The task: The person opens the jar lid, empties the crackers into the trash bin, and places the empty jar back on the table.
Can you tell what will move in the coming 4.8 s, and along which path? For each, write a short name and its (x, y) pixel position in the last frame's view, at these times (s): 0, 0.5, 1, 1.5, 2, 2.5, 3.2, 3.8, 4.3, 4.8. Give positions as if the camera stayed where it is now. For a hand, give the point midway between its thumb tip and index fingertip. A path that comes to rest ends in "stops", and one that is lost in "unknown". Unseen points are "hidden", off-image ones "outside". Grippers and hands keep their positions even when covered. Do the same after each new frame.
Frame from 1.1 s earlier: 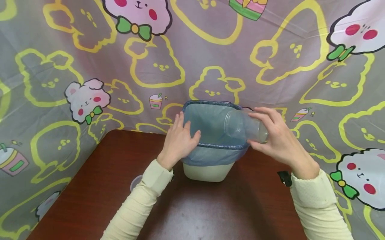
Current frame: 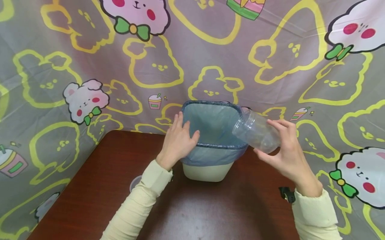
clear plastic jar: (257, 131) (261, 137) (264, 147) (261, 155) (258, 160) (256, 165) (240, 177) (231, 181) (225, 185) (217, 194)
right hand: (263, 138) (267, 143) (266, 153) (260, 160) (257, 163) (255, 168) (238, 180) (229, 184) (224, 188) (216, 196)

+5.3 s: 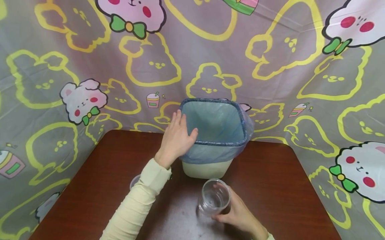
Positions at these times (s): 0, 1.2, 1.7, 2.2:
clear plastic jar: (214, 199) (207, 210) stops
right hand: (214, 200) (208, 214) stops

